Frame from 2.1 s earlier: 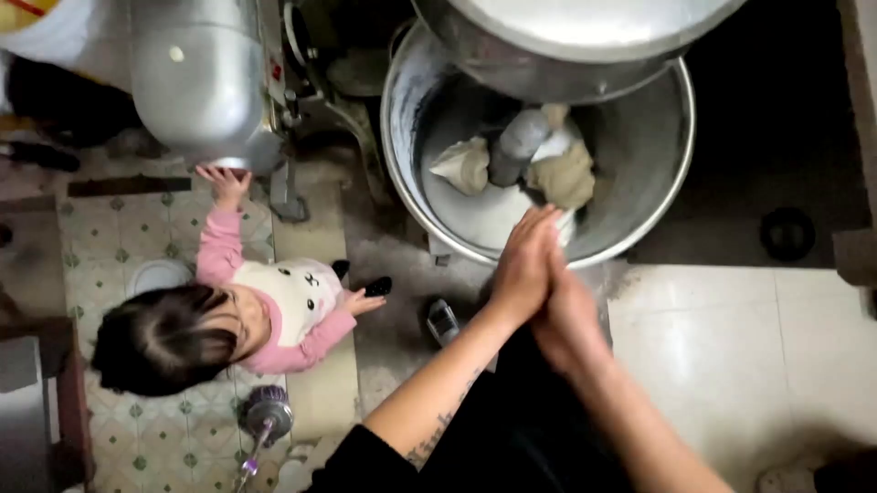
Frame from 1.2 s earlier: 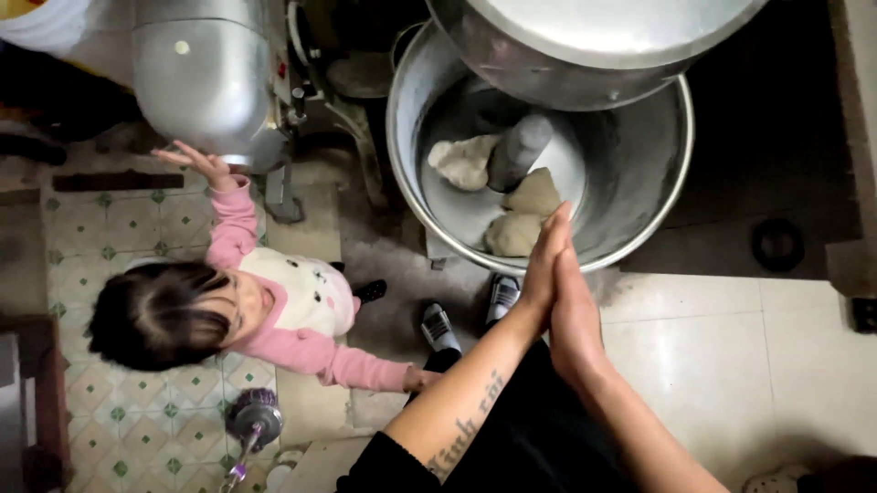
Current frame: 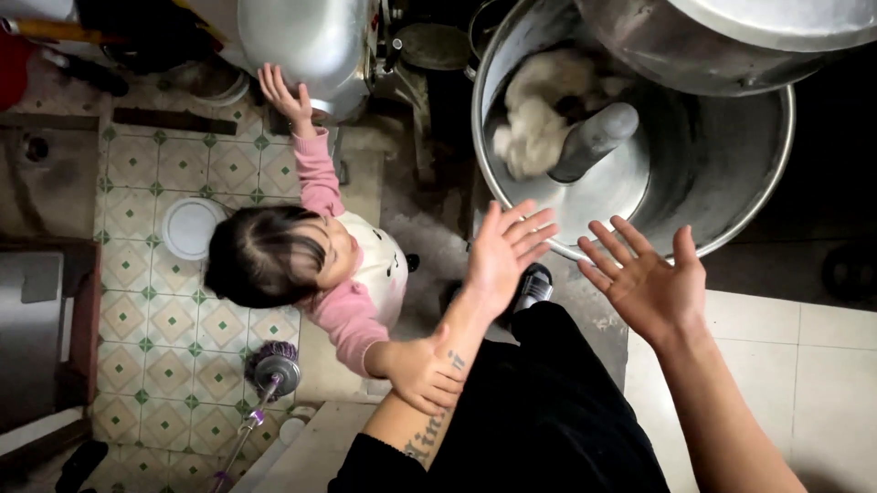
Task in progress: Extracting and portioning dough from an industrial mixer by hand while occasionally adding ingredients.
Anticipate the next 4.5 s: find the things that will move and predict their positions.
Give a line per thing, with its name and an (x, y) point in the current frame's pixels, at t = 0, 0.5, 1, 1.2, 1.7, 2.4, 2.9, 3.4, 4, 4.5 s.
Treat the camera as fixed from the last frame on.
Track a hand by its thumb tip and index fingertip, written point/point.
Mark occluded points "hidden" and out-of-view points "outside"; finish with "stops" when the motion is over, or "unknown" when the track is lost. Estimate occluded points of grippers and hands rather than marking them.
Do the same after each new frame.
small dough piece: hidden hidden hidden hidden hidden hidden hidden hidden (617, 183) (621, 201)
left hand: (494, 201)/(534, 201) (401, 236)/(425, 233) (422, 213)/(449, 210) (446, 194)/(476, 194) (498, 149)/(526, 145) (506, 180)/(534, 186) (522, 213)/(552, 221) (549, 205)/(573, 217) (601, 211)/(619, 175) (620, 208)/(629, 187)
right hand: (691, 230)/(614, 218) (668, 225)/(597, 224) (678, 216)/(615, 217) (654, 215)/(618, 218) (597, 207)/(583, 208) (596, 197)/(592, 203) (577, 205)/(578, 212) (581, 213)/(587, 213) (626, 203)/(618, 211) (644, 199)/(655, 207)

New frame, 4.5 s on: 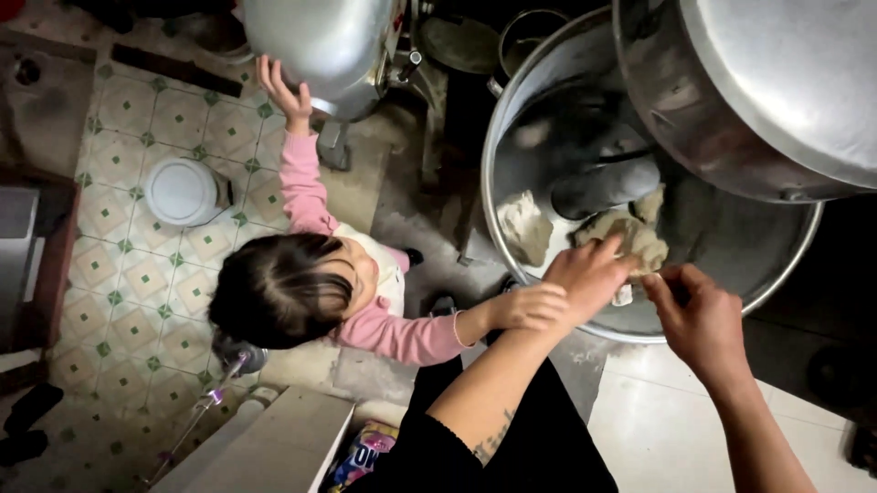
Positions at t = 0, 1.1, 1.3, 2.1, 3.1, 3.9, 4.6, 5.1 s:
small dough piece: (623, 293) (680, 340) (655, 333) (590, 286) (420, 274) stops
left hand: (621, 279)/(635, 259) (625, 287)/(629, 265) (643, 330)/(646, 306) (528, 314)/(531, 296) (641, 371)/(631, 323) (685, 361)/(659, 306) (509, 273)/(522, 272) (501, 285)/(515, 286)
right hand: (648, 280)/(658, 290) (681, 339)/(667, 330) (654, 325)/(641, 314) (618, 253)/(596, 263) (633, 298)/(599, 280) (669, 309)/(643, 281) (577, 259)/(572, 265) (583, 263)/(594, 266)

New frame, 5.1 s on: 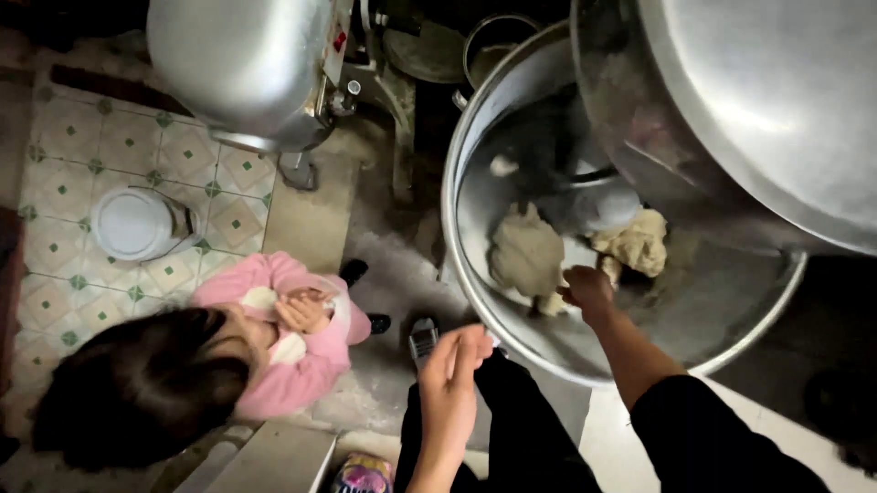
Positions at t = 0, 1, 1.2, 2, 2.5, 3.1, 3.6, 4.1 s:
small dough piece: hidden (558, 290) (557, 322) (559, 382) (591, 388) (652, 354) (499, 300) (535, 306)
left hand: (467, 338)/(484, 334) (500, 343)/(511, 339) (523, 333)/(524, 309) (562, 388)/(564, 366) (526, 341)/(524, 332) (511, 313)/(506, 296) (493, 295)/(506, 287) (530, 298)/(533, 287)
right hand: (565, 283)/(575, 286) (577, 284)/(559, 300) (564, 325)/(551, 320) (556, 388)/(554, 376) (602, 394)/(581, 394) (658, 360)/(651, 326) (637, 335)/(620, 325) (610, 327)/(587, 319)

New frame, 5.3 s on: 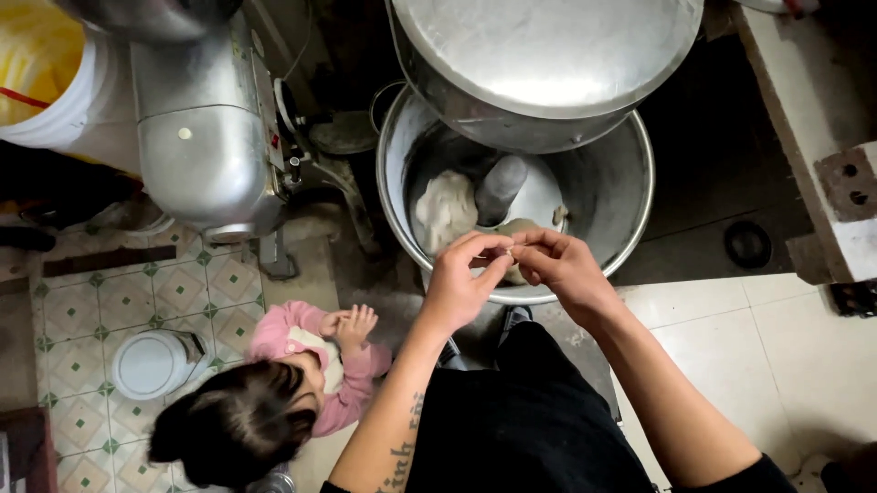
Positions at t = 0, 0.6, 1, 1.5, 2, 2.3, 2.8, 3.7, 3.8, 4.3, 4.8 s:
small dough piece: (510, 253) (506, 249) (542, 259) (531, 263) (520, 260) (530, 258) (519, 267) (498, 285) (493, 289) stops
left hand: (509, 256)/(513, 242) (500, 246)/(509, 241) (521, 238)/(526, 235) (480, 255)/(482, 250) (467, 263)/(470, 255) (455, 273)/(460, 264) (452, 274)/(453, 265) (495, 290)/(500, 277) (493, 292)/(497, 281) (491, 301)/(496, 290) (491, 292)/(500, 288)
right hand: (507, 250)/(505, 245) (517, 244)/(506, 246) (529, 239)/(523, 237) (539, 233)/(516, 240) (530, 230)/(507, 237) (533, 250)/(518, 236) (528, 247)/(513, 251) (501, 285)/(499, 281) (498, 289)/(495, 285) (492, 296)/(488, 293) (498, 294)/(494, 292)

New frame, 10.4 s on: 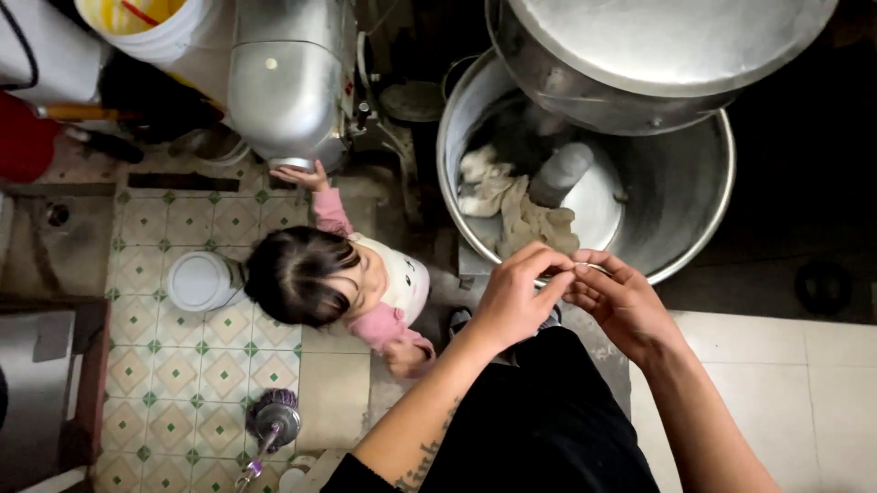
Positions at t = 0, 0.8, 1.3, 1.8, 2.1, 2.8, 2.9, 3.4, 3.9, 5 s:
small dough piece: (575, 267) (582, 271) hidden hidden hidden hidden hidden (601, 236) (622, 217) (641, 198)
left hand: (572, 275)/(572, 267) (581, 282)/(582, 276) (572, 270)/(573, 268) (564, 270)/(563, 269) (563, 271)/(563, 263) (581, 273)/(584, 274) (583, 272)/(590, 269) (603, 232)/(610, 217) (620, 205)/(627, 202) (628, 188)/(635, 197)
right hand: (578, 267)/(575, 257) (585, 274)/(582, 268) (576, 267)/(572, 265) (571, 270)/(566, 271) (570, 270)/(564, 271) (586, 275)/(580, 280) (589, 272)/(583, 276) (604, 244)/(600, 229) (620, 221)/(608, 219) (658, 207)/(633, 212)

